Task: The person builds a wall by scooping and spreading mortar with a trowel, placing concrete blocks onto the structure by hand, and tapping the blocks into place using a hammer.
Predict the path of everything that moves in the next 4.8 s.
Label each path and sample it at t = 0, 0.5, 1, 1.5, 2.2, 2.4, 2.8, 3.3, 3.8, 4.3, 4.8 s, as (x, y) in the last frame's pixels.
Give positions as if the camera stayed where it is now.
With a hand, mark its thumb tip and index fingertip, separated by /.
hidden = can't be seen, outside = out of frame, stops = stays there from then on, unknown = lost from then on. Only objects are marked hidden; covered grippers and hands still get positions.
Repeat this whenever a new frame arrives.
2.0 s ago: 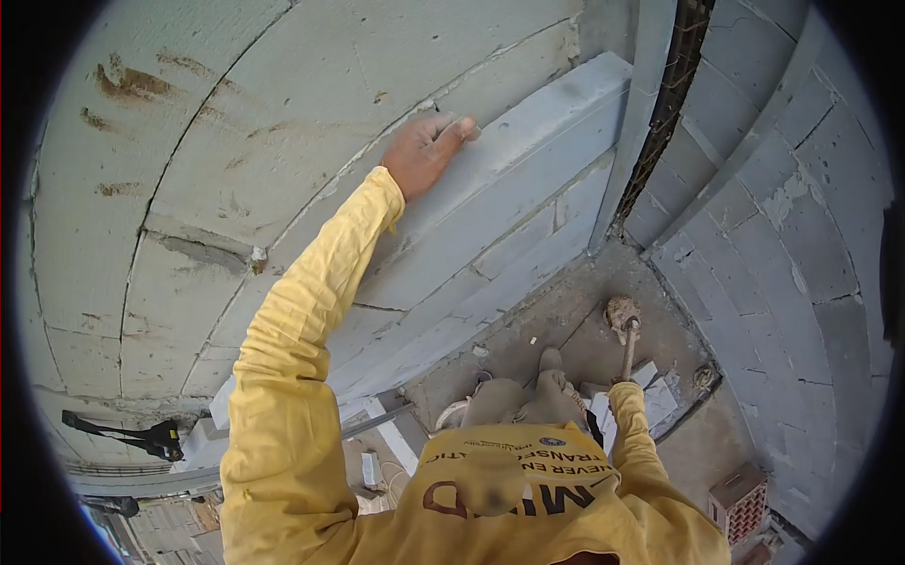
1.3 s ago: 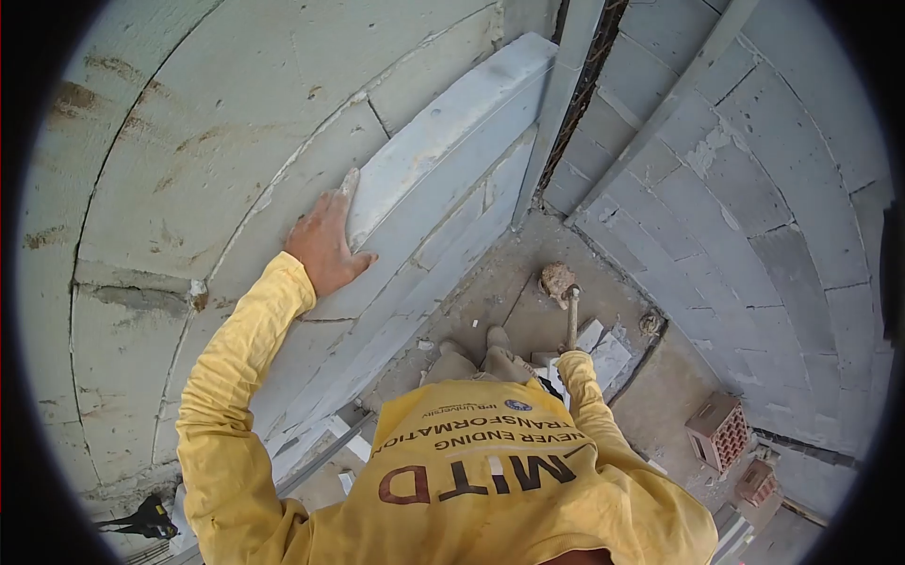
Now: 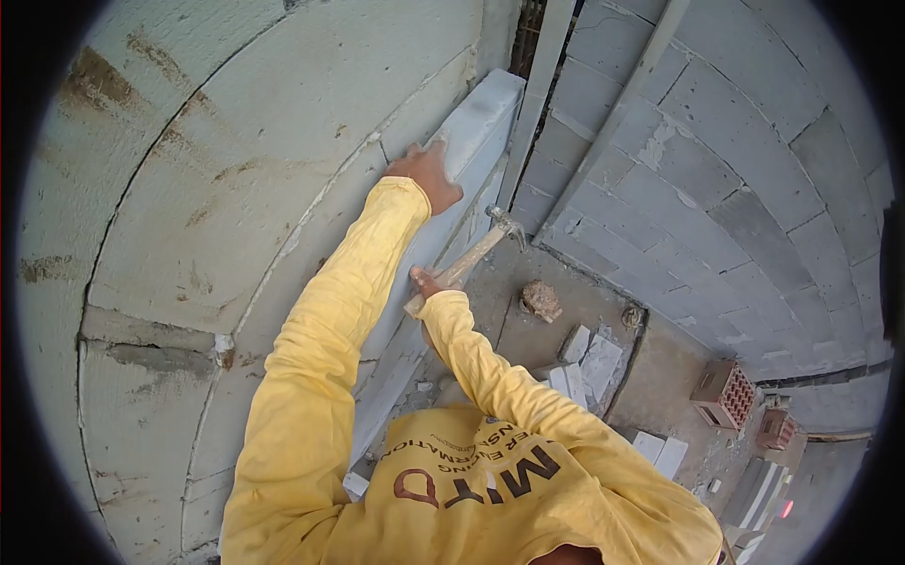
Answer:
claw hammer with wooden handle: (474, 254) (474, 252) (475, 254) (476, 255) (576, 289) (562, 286) (546, 258) (618, 96) (544, 102) (550, 157) (537, 226)
left hand: (452, 193)/(433, 138) (451, 192)/(433, 142) (452, 194)/(436, 142) (460, 196)/(436, 142) (358, 349)/(321, 276) (357, 349)/(321, 279) (356, 351)/(318, 290) (355, 363)/(318, 285) (354, 363)/(317, 287) (361, 364)/(320, 282) (369, 353)/(324, 280)
right hand: (413, 269)/(431, 274) (412, 267)/(430, 269) (412, 272)/(432, 273) (417, 274)/(434, 273) (543, 326)/(556, 324) (535, 330)/(546, 327) (523, 311)/(537, 306) (584, 200)/(587, 189) (547, 186)/(568, 177) (562, 229)/(575, 219) (518, 251)/(521, 261)

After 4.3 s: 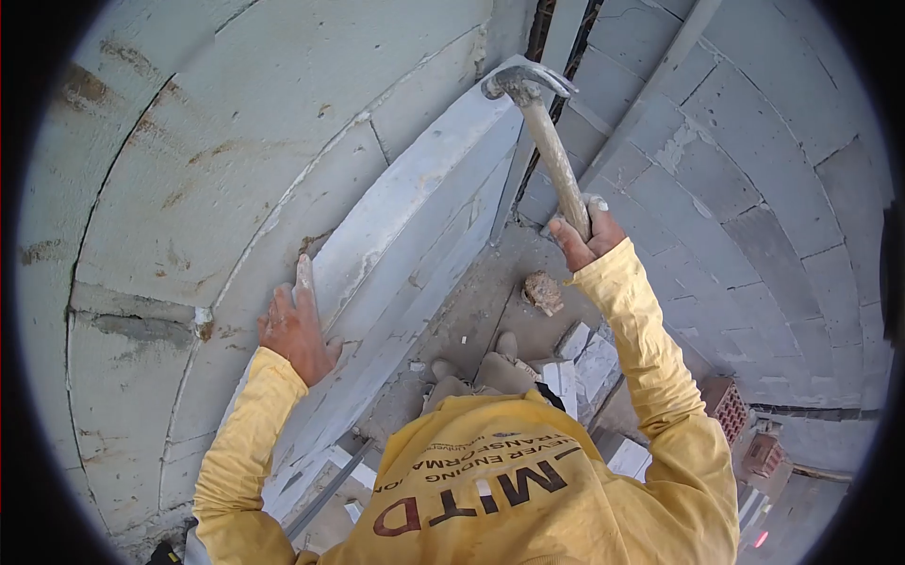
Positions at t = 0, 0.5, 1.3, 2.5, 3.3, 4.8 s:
claw hammer with wooden handle: (549, 148) (537, 220) (514, 197) (366, 274) (592, 151) (562, 106)
left hand: (334, 347)/(298, 262) (344, 336)/(304, 260) (345, 342)/(301, 267) (331, 344)/(281, 310) (383, 293)/(327, 224) (464, 180)/(429, 119)
right hand: (553, 229)/(571, 218) (513, 244)/(517, 254) (507, 243)/(508, 244) (429, 258)/(444, 233) (593, 193)/(590, 190) (581, 134)/(585, 124)

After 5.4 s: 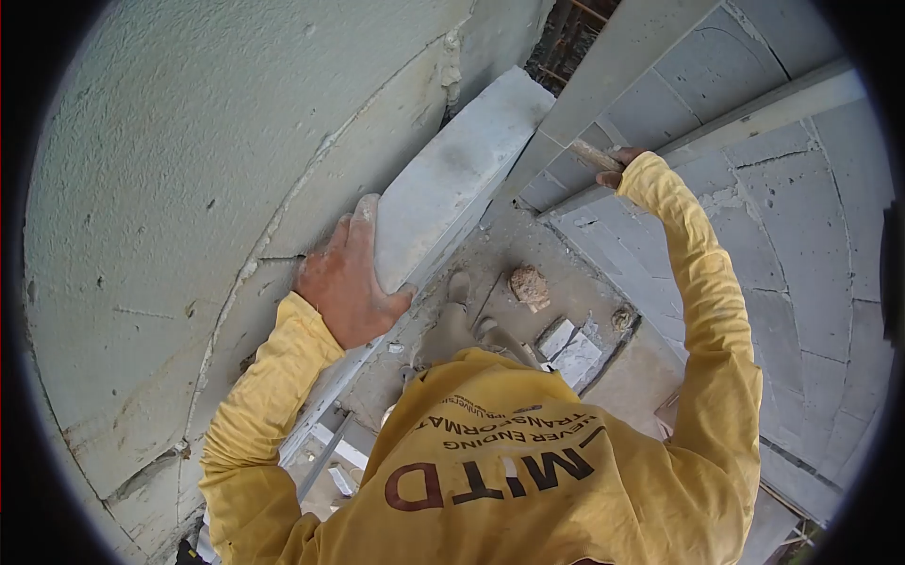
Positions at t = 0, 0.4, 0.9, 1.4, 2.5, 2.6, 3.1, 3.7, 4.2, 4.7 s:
claw hammer with wooden handle: (587, 153) (606, 168) (688, 212) (526, 233) (526, 423) (530, 420) (528, 414) stops
small gray concrete block piece: (556, 338) (556, 338) (556, 338) (556, 338) (556, 338) (556, 338) (556, 338) (558, 330) (558, 338) (521, 342)
left hand: (399, 288)/(358, 201) (400, 289)/(358, 207) (394, 258)/(363, 210) (395, 251)/(372, 210) (550, 377)/(543, 356) (534, 360)/(525, 343) (498, 364)/(479, 355) (460, 358)/(449, 362) (515, 346)/(500, 345) (535, 332)/(528, 332)
right hand: (594, 183)/(610, 162) (616, 214)/(630, 205) (645, 303)/(662, 277) (574, 317)/(589, 285) (527, 426)/(536, 423) (533, 422)/(540, 420) (569, 380)/(576, 382) (564, 328)/(573, 333) (556, 340)/(574, 339) (528, 380)/(538, 367)

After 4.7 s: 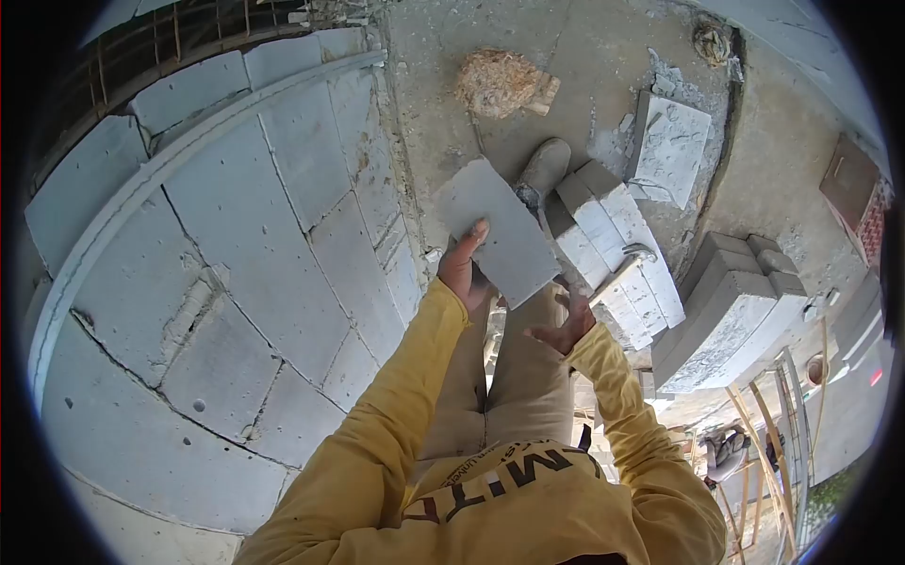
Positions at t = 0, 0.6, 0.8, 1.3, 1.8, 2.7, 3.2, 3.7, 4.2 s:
small gray concrete block piece: (496, 232) (446, 285) (451, 305) (454, 337) (469, 345) (500, 395) (535, 396) (517, 379) (504, 385)
mortar trowel with wooden handle: (490, 344) (490, 344) (490, 344) (490, 344) (490, 344) (490, 344) (497, 355) (514, 317) (513, 288)
left hand: (482, 226)/(491, 213) (403, 325)/(422, 306) (414, 344)/(429, 324) (437, 360)/(451, 350) (454, 370)/(467, 362) (489, 413)/(497, 410) (525, 417)/(532, 412) (508, 400)/(513, 394) (496, 405)/(501, 400)
right hand: (530, 320)/(560, 263) (449, 298)/(442, 297) (451, 317)/(454, 312) (477, 336)/(493, 327) (459, 354)/(479, 337) (497, 350)/(512, 341) (494, 356)/(504, 345) (525, 319)/(525, 302) (536, 292)/(525, 283)

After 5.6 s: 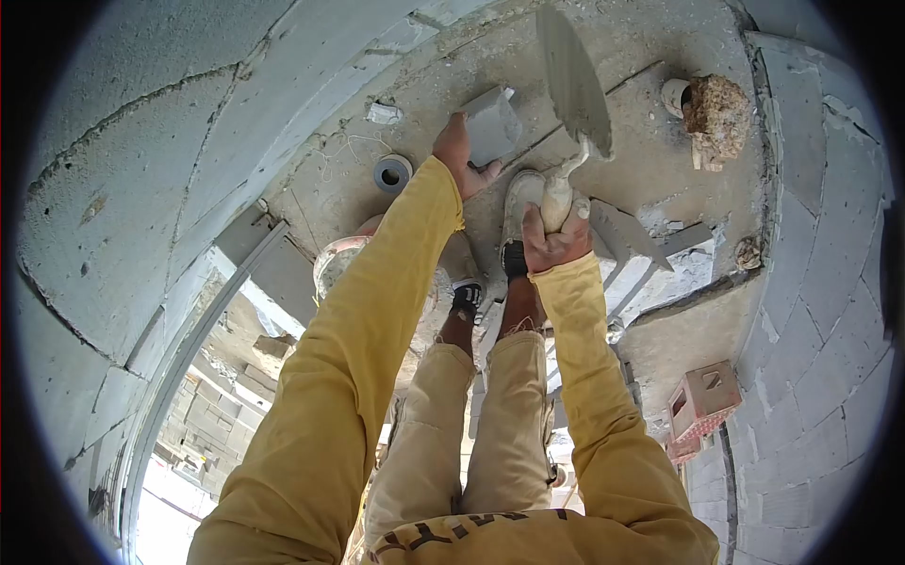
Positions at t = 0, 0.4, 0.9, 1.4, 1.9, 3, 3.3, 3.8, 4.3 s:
mortar trowel with wooden handle: (580, 124) (588, 108) (509, 136) (519, 132) (512, 133) (531, 139) (526, 147) (526, 141) (531, 134)
left hand: (463, 114)/(482, 125) (459, 113)/(479, 124) (457, 114)/(482, 125) (455, 104)/(477, 125) (491, 159)/(447, 121) (489, 169)/(455, 117) stops
right hand: (527, 216)/(553, 192) (515, 198)/(546, 173) (509, 207)/(534, 186) (509, 203)/(531, 187) (510, 210)/(527, 195) stops

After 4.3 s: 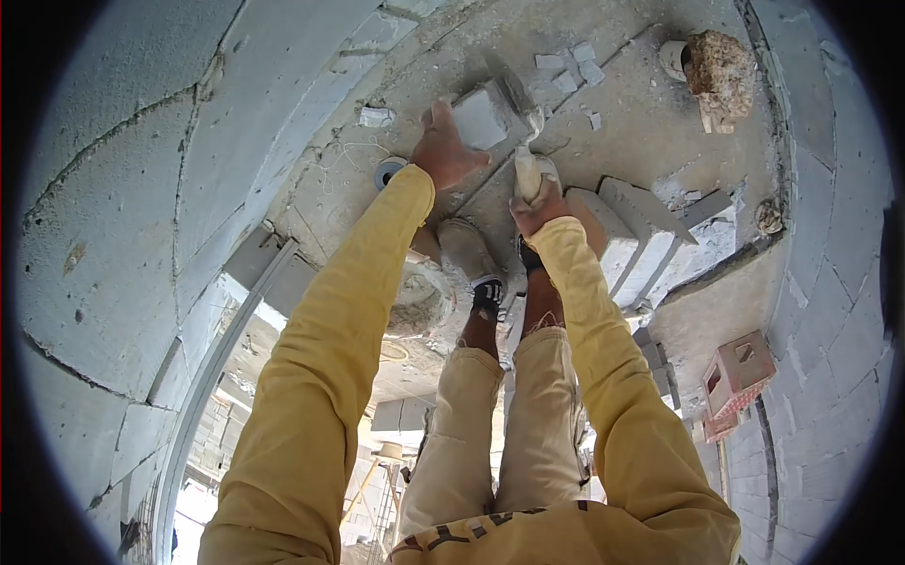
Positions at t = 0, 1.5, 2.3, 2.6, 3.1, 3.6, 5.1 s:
small gray concrete block piece: (479, 117) (473, 105) (474, 132) (475, 133) (475, 134) (475, 137) (474, 159)
mortar trowel with wooden handle: (527, 113) (533, 116) (585, 80) (515, 105) (558, 74) (579, 50) (664, 61)
left hand: (491, 158)/(444, 111) (459, 140)/(423, 89) (468, 172)/(446, 113) (468, 176)/(456, 118) (469, 179)/(459, 122) (468, 185)/(460, 128) (461, 215)/(466, 175)
right hand: (517, 199)/(540, 184) (516, 192)/(534, 181) (560, 164)/(574, 148) (547, 160)/(561, 158) (562, 156)/(573, 148) (569, 138)/(585, 123) (585, 131)/(596, 142)

